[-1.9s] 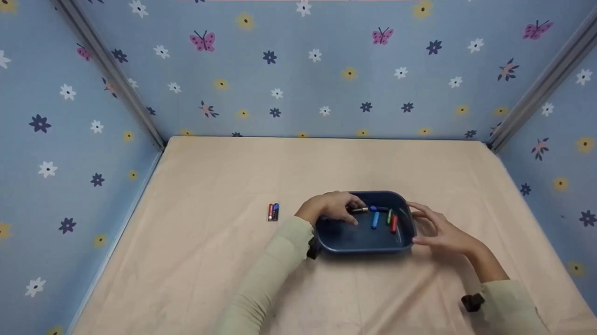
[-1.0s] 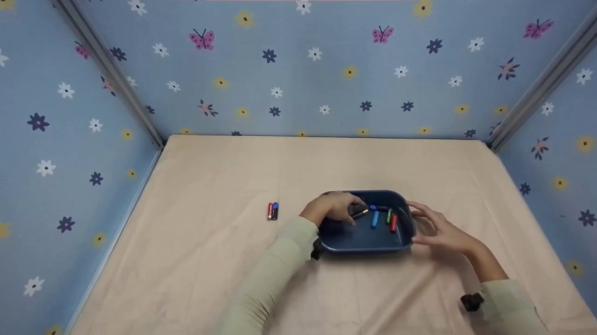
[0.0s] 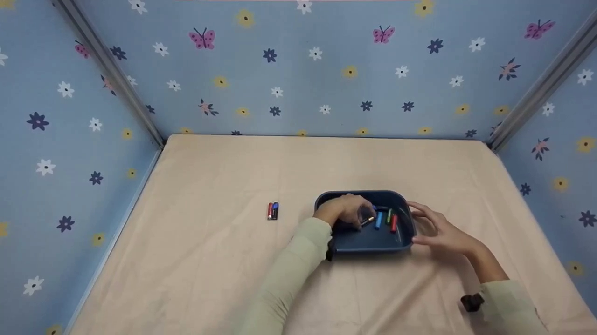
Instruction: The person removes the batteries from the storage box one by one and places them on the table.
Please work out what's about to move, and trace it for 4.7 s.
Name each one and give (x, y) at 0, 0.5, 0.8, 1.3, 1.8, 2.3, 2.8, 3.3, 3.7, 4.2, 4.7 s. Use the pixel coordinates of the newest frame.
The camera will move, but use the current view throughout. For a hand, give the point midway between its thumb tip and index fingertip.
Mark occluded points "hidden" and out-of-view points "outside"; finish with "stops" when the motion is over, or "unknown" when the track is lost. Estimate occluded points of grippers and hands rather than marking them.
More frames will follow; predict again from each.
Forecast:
black and gold battery: (368, 221) (363, 221) (363, 222) (364, 220) (366, 217) (372, 193) (359, 243) stops
left hand: (360, 218) (356, 219) (356, 219) (357, 217) (360, 213) (363, 188) (360, 190) (360, 216) (361, 231) (356, 241) (355, 243)

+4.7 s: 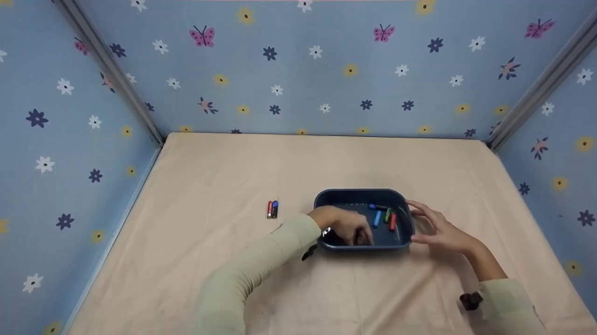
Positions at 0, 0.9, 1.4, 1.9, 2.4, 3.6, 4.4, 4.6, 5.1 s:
black and gold battery: (361, 245) (359, 241) (359, 223) (345, 210) (320, 203) (270, 191) (263, 210) stops
left hand: (354, 242) (353, 239) (354, 220) (341, 207) (314, 201) (265, 188) (258, 206) stops

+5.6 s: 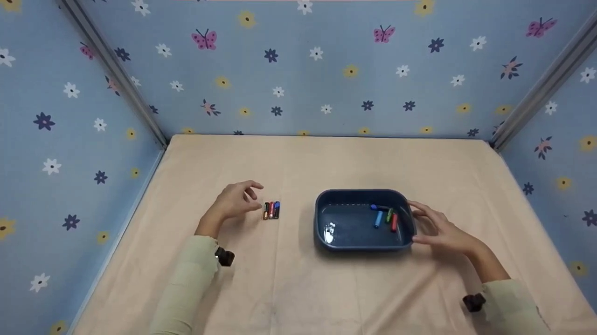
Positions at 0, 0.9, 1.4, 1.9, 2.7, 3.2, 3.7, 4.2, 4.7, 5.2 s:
left hand: (255, 193) (269, 178) (291, 182) (317, 189) (349, 195) (362, 198) (368, 205) (370, 210) (373, 213) (374, 216)

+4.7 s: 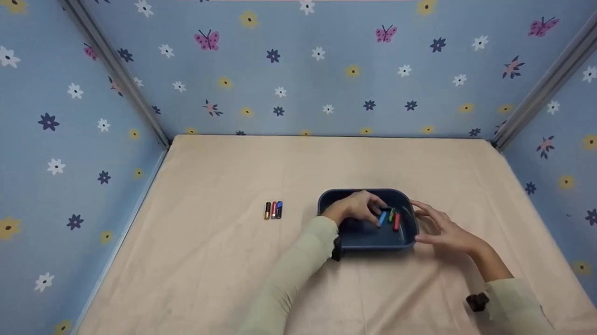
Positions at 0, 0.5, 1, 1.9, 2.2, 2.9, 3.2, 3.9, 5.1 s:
light blue battery: (382, 219) (382, 218) (381, 220) (380, 221) (379, 221) (374, 216) (373, 215) (355, 201) (294, 188)
left hand: (376, 212) (376, 215) (373, 216) (373, 219) (372, 219) (368, 213) (367, 212) (348, 199) (289, 187)

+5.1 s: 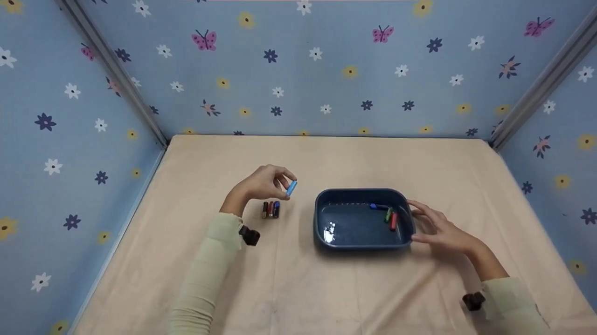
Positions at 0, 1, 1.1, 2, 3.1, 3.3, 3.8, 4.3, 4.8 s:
light blue battery: (291, 188) (260, 191) (260, 194) (262, 209) stops
left hand: (286, 187) (255, 188) (255, 192) (257, 206) (257, 202) (256, 195) (272, 183) (295, 181) (315, 188)

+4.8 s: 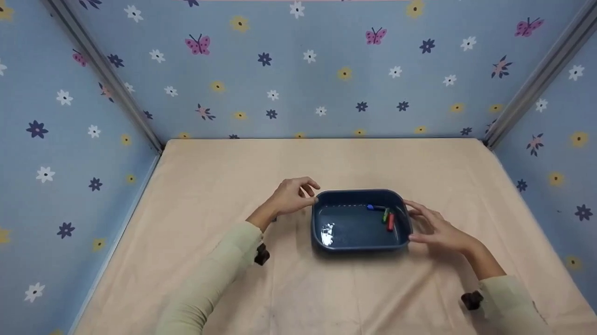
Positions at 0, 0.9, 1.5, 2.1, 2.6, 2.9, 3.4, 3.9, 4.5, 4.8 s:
left hand: (311, 190) (349, 199) (364, 207) (373, 208) (377, 209) (377, 210) stops

